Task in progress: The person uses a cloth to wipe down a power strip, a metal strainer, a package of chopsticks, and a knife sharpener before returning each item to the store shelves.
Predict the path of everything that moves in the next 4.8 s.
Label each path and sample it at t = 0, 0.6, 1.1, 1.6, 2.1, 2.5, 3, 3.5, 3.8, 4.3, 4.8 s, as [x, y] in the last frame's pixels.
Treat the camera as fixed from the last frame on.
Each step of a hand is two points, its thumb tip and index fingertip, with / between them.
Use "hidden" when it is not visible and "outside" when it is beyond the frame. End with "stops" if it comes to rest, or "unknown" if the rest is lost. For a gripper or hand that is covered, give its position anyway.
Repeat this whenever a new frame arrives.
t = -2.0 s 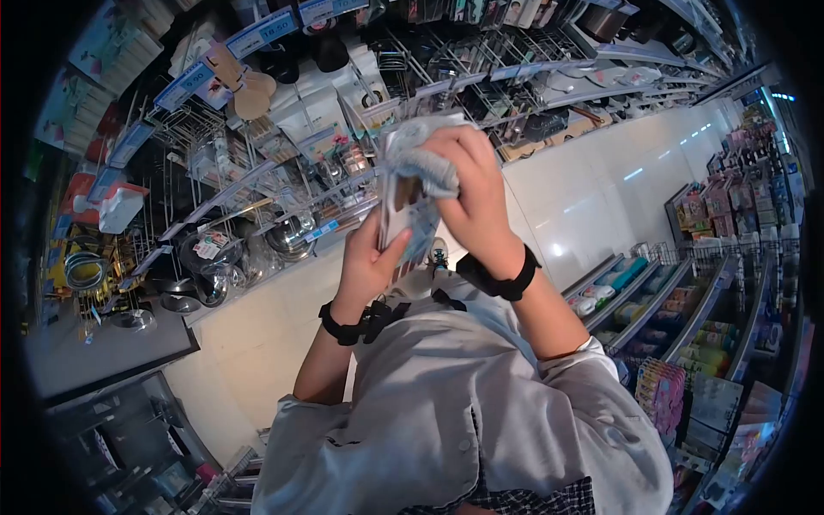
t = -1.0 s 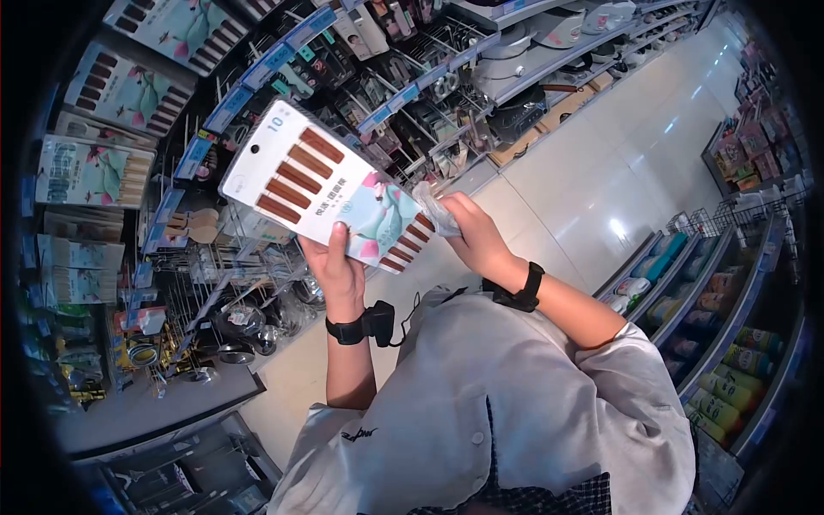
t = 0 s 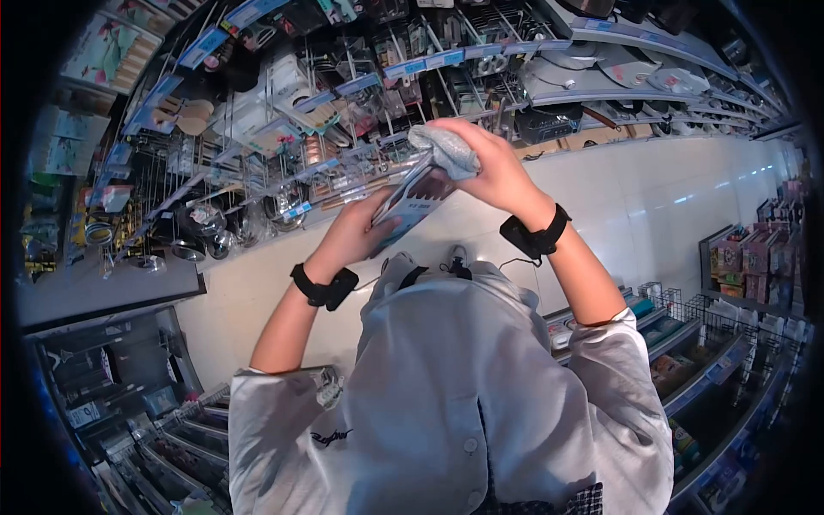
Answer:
gray cleaning cloth: [444, 151] [399, 160] [274, 204] [218, 212] [210, 201] [233, 187] [261, 227] [212, 260] [203, 227] [214, 265] [214, 245]
package of brown chopsticks: [409, 206] [285, 201] [240, 229] [243, 227] [248, 220] [251, 228] [224, 228] [209, 224] [218, 223] [199, 220] [205, 217]
left hand: [396, 224]/[398, 193] [267, 237]/[281, 203] [254, 243]/[247, 215] [258, 246]/[255, 223] [255, 242]/[253, 218] [250, 245]/[254, 225] [217, 234]/[196, 208] [186, 226]/[212, 209] [193, 234]/[223, 216] [182, 227]/[206, 210] [195, 229]/[218, 213]
right hand: [446, 170]/[437, 133] [372, 153]/[380, 140] [282, 221]/[272, 197] [226, 234]/[213, 206] [224, 226]/[205, 207] [247, 213]/[229, 191] [256, 246]/[260, 219] [241, 282]/[203, 256] [229, 261]/[194, 241] [230, 284]/[203, 270] [242, 280]/[202, 258]

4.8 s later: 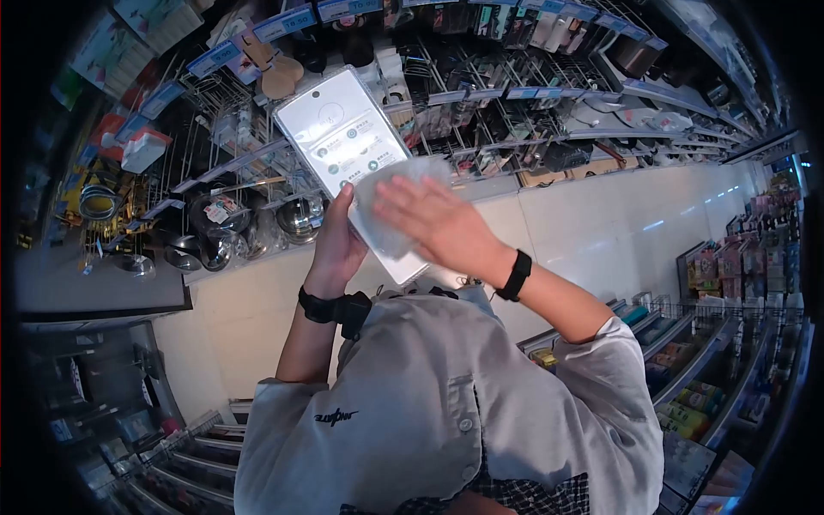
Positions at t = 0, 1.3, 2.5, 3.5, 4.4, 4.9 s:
gray cleaning cloth: [397, 203] [379, 179] [439, 152] [350, 139] [488, 101] hidden
package of brown chopsticks: [357, 174] [371, 172] [392, 149] [338, 122] [304, 17] outside
left hand: [347, 184]/[366, 175] [337, 195]/[365, 178] [363, 181]/[334, 139] [308, 167]/[327, 147] [281, 72]/[290, 46] outside
right hand: [423, 251]/[382, 215] [395, 225]/[367, 175] [405, 174]/[408, 145] [385, 191]/[332, 169] [527, 126]/[490, 92] unknown

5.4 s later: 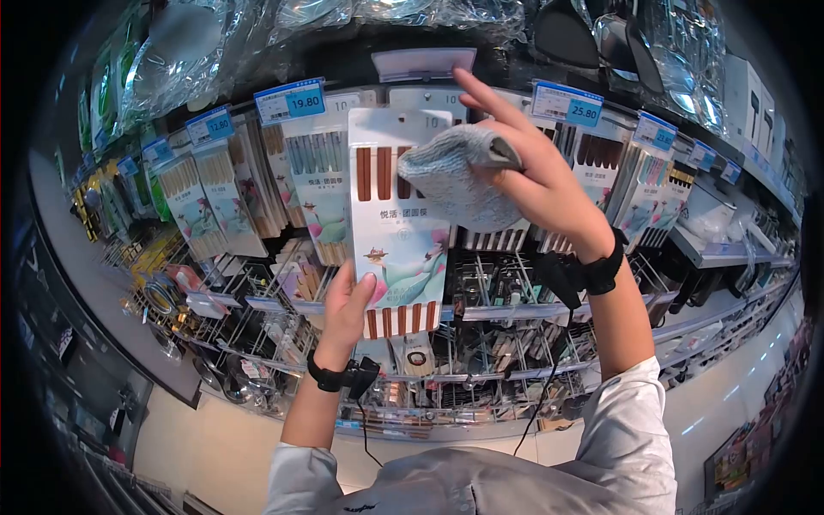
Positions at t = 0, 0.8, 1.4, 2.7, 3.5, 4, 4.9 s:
gray cleaning cloth: [461, 176] [531, 245] [526, 424] [489, 390] [479, 441] [447, 470] [342, 485]
package of brown chopsticks: [400, 225] [415, 208] [435, 237] [435, 237] [435, 237] hidden hidden
packaged black knife sharpener: hidden hidden hidden [477, 371] [464, 425] [407, 485] [317, 481]
left hand: [370, 274]/[377, 254] [389, 284]/[376, 255] [344, 455]/[348, 450] [473, 381]/[468, 375] [448, 436]/[449, 421] [400, 482]/[409, 478] [289, 466]/[310, 458]
right hand: [487, 174]/[462, 140] [544, 252]/[534, 226] [534, 414]/[531, 415] [490, 395]/[492, 384] [476, 434]/[473, 429] [442, 485]/[442, 470] [326, 494]/[333, 470]

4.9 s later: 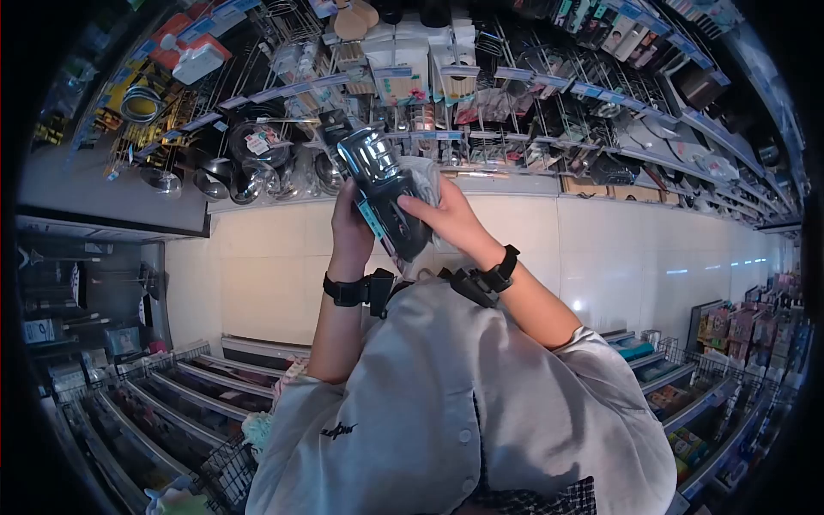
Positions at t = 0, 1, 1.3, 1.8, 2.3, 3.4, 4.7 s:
gray cleaning cloth: [421, 183] [403, 201] [442, 193] [416, 209] [405, 233] [375, 249] [490, 179]
packaged black knife sharpener: [382, 191] [361, 188] [397, 182] [363, 193] [359, 205] [389, 168] [409, 187]
left hand: [340, 179]/[367, 161] [331, 171]/[373, 161] [358, 167]/[355, 144] [360, 189]/[366, 177] [354, 199]/[365, 188] [360, 211]/[391, 201] [381, 201]/[397, 195]
right hand: [400, 203]/[405, 165] [408, 254]/[389, 218] [424, 207]/[420, 179] [434, 237]/[420, 202] [427, 262]/[390, 231] [414, 288]/[360, 285] [481, 191]/[477, 178]

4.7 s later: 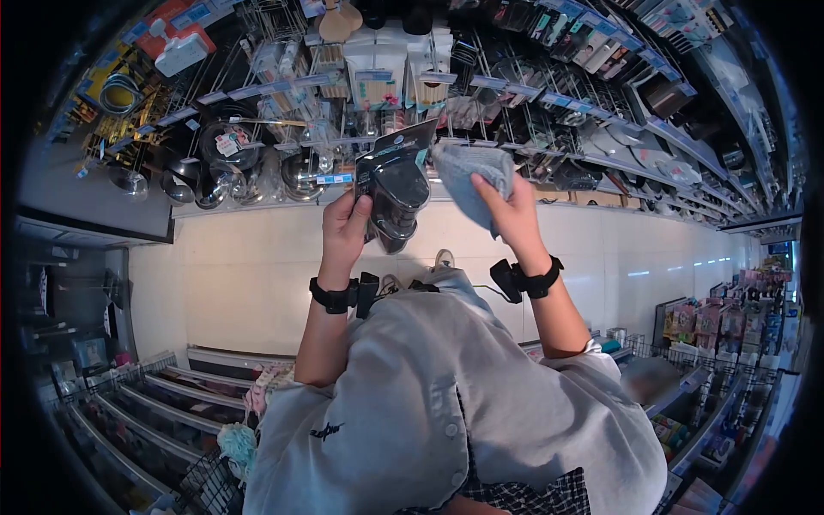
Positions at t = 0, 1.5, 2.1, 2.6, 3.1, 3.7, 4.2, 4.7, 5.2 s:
gray cleaning cloth: [472, 178] [443, 227] [515, 140] [509, 86] [510, 90] [530, 125] [540, 163] [544, 170] [566, 159]
packaged black knife sharpener: [394, 184] [386, 164] [458, 143] [460, 139] [461, 123] [465, 116] [486, 112] [494, 100] [510, 90]
packaged gray-black knife sharpener: hidden hidden hidden [500, 72] [502, 81] [525, 105] [527, 140] [529, 145] [538, 133]
left hand: [368, 197]/[381, 192] [361, 161]/[375, 160] [443, 137]/[440, 140] [442, 136]/[440, 139] [446, 120]/[444, 125] [453, 104]/[456, 111] [481, 103]/[482, 102] [482, 98]/[477, 100] [495, 116]/[485, 115]
right hand: [464, 188]/[459, 176] [438, 221]/[436, 199] [516, 126]/[518, 120] [506, 85]/[522, 75] [508, 81]/[519, 74] [517, 105]/[528, 96] [526, 144]/[536, 136] [529, 149]/[536, 140] [551, 137]/[548, 125]

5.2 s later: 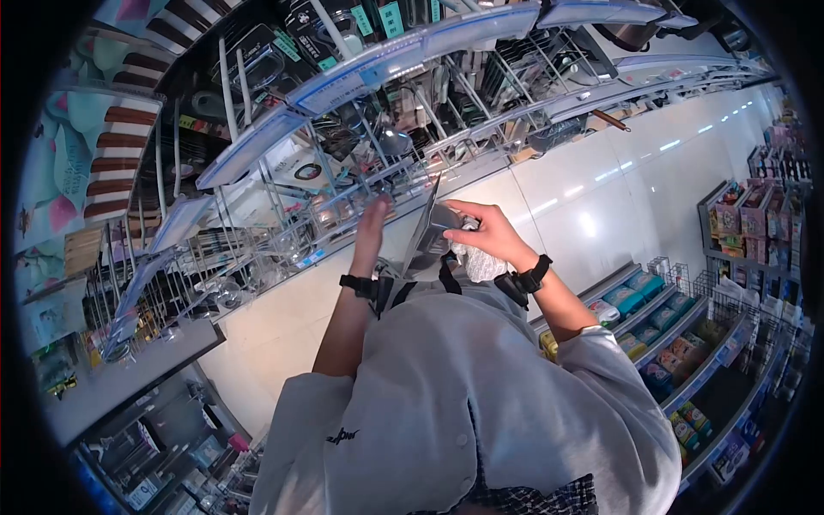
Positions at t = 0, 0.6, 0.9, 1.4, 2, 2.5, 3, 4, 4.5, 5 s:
gray cleaning cloth: [482, 255] [463, 296] [423, 316] [340, 421] [342, 448] [326, 462] [357, 437] [337, 420] [345, 456] [334, 441]
packaged gray-black knife sharpener: [433, 232] [372, 303] [373, 355] [351, 408] [305, 411] [342, 422] [318, 408] [312, 386] [349, 415] [370, 423]
left hand: [383, 206]/[379, 193] [372, 312]/[354, 270] [373, 370]/[351, 332] [344, 422]/[334, 382] [303, 444]/[307, 402] [334, 440]/[327, 404] [282, 428]/[303, 384] [291, 410]/[311, 376] [317, 439]/[344, 393] [349, 441]/[364, 398]
right hand: [450, 235]/[445, 203] [458, 284]/[456, 266] [425, 316]/[422, 305] [358, 429]/[329, 424] [372, 454]/[339, 458] [340, 465]/[317, 459] [372, 446]/[353, 435] [367, 442]/[339, 438] [369, 458]/[346, 460] [352, 445]/[336, 439]

